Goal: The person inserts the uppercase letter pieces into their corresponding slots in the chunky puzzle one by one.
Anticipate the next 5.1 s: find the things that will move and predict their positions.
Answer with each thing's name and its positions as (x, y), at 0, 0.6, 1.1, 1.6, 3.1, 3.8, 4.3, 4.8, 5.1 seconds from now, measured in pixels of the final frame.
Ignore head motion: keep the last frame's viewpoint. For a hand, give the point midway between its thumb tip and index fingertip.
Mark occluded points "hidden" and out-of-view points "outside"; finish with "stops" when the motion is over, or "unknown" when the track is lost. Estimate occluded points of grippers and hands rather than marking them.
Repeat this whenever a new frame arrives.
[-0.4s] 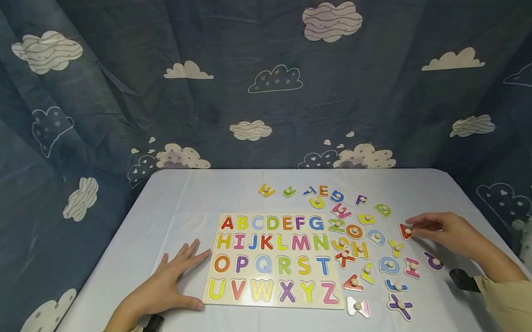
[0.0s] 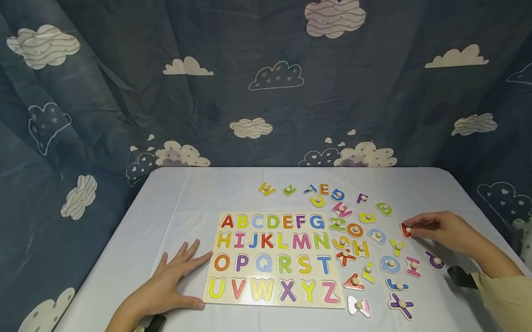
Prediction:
red letter A puzzle piece: (407, 230) (408, 229) (409, 229) (408, 228) (361, 213) (300, 212) (259, 217) (239, 219) (232, 221)
right hand: (414, 228) (413, 230) (416, 228) (415, 228) (366, 213) (308, 212) (268, 215) (249, 219) (242, 220)

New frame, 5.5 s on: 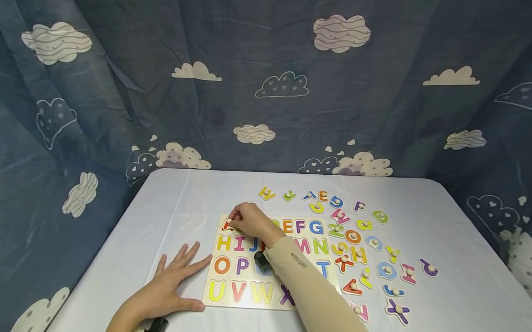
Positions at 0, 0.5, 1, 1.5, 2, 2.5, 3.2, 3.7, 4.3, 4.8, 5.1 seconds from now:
right hand: (238, 223) (236, 223) (236, 224) (236, 224) (243, 219) (281, 206) (341, 208) (369, 219) (373, 227) stops

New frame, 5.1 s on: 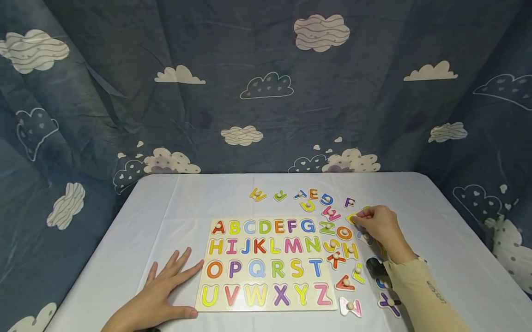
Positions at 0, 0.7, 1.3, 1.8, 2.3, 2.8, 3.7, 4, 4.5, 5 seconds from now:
yellow letter B puzzle piece: (353, 219) (353, 217) (341, 211) (318, 208) (283, 215) (256, 221) (233, 226) stops
right hand: (361, 220) (360, 218) (348, 212) (326, 208) (291, 214) (265, 221) (242, 226) (242, 227) (242, 226) (260, 216)

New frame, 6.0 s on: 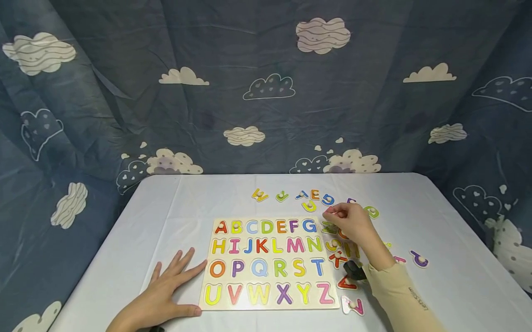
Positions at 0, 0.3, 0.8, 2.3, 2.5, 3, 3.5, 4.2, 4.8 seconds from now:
light blue letter C puzzle piece: (366, 237) (366, 237) (366, 237) (364, 232) (363, 232) (346, 224) (309, 221) (265, 225) (252, 227)
right hand: (333, 215) (352, 220) (373, 231) (372, 234) (370, 233) (353, 225) (318, 221) (276, 225) (262, 227)

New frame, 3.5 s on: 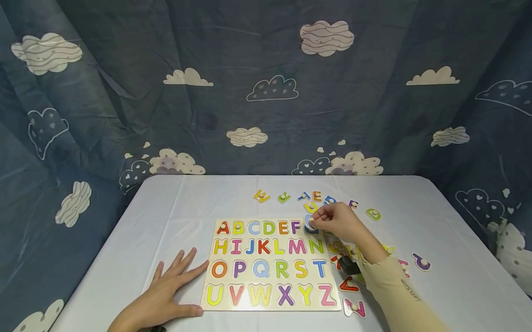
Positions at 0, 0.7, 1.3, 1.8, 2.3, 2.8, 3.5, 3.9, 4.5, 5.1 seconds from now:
light blue letter C puzzle piece: (311, 222) (268, 226) (254, 227) stops
right hand: (320, 222) (278, 226) (264, 228) (262, 227) (270, 222) (317, 210) (366, 206) (376, 208) (381, 212) (383, 213)

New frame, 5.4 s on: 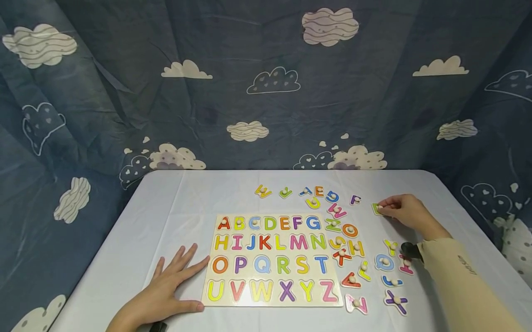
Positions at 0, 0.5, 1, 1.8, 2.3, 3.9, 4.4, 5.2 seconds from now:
green letter D puzzle piece: (377, 209) (376, 208) (364, 202) (331, 201) (304, 208) hidden (269, 222) (269, 222)
right hand: (386, 209) (384, 207) (372, 201) (337, 201) (312, 207) unknown

